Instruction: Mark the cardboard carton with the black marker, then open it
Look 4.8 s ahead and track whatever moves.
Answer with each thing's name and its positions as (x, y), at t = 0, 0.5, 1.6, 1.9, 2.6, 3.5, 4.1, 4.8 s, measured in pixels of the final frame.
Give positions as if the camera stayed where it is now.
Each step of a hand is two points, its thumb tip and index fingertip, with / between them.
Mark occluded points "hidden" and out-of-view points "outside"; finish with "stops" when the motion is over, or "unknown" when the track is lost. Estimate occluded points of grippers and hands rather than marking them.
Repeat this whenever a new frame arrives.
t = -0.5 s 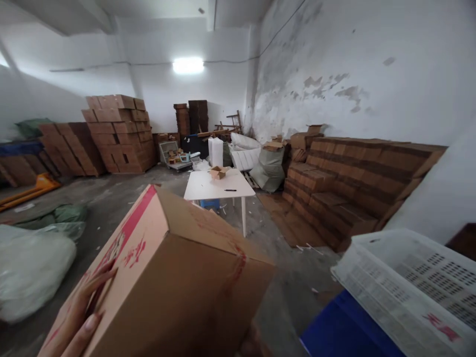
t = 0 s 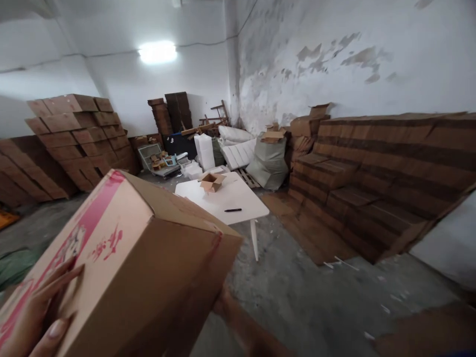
cardboard carton with red print: (137, 311) (167, 198) (192, 186) (194, 183) (185, 188) (178, 186) stops
black marker: (234, 210) (234, 210) (220, 197) (220, 196) (209, 202) (186, 231) (184, 237) (193, 238)

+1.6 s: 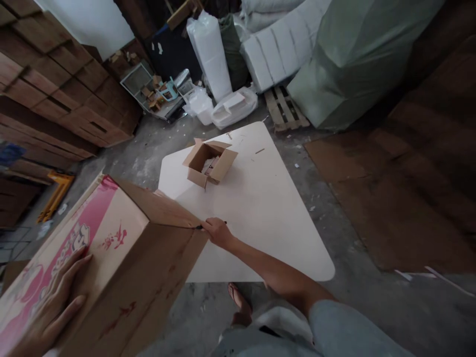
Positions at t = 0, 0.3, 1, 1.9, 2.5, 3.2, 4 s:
cardboard carton with red print: (112, 268) (110, 266) (80, 298) (45, 317) (45, 321) (48, 312) (70, 296)
black marker: (211, 225) (211, 221) (179, 259) (128, 355) outside (158, 328) (235, 258)
left hand: (89, 294)/(90, 257) (95, 279)/(96, 248) (104, 256)/(106, 230) outside/(38, 336) outside/(40, 332) outside/(43, 326) (85, 282)/(72, 254)
right hand: (206, 229)/(207, 229) (212, 224)/(211, 225) (181, 254)/(179, 258) (131, 352)/outside (140, 343)/(140, 338) (171, 325)/(167, 325) (178, 223)/(186, 215)

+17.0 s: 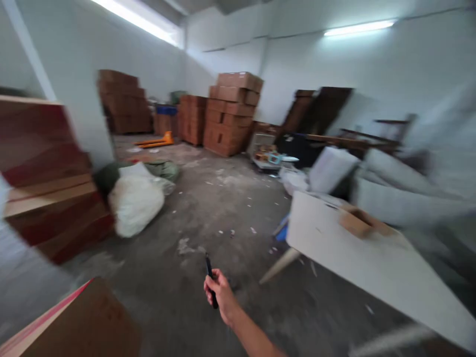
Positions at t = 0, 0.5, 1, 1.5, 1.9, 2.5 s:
cardboard carton with red print: hidden hidden (326, 223) (330, 212) (357, 213) hidden
black marker: (211, 282) outside (416, 326) (413, 283) (397, 260) (385, 257)
right hand: (207, 274)/(210, 278) outside unknown

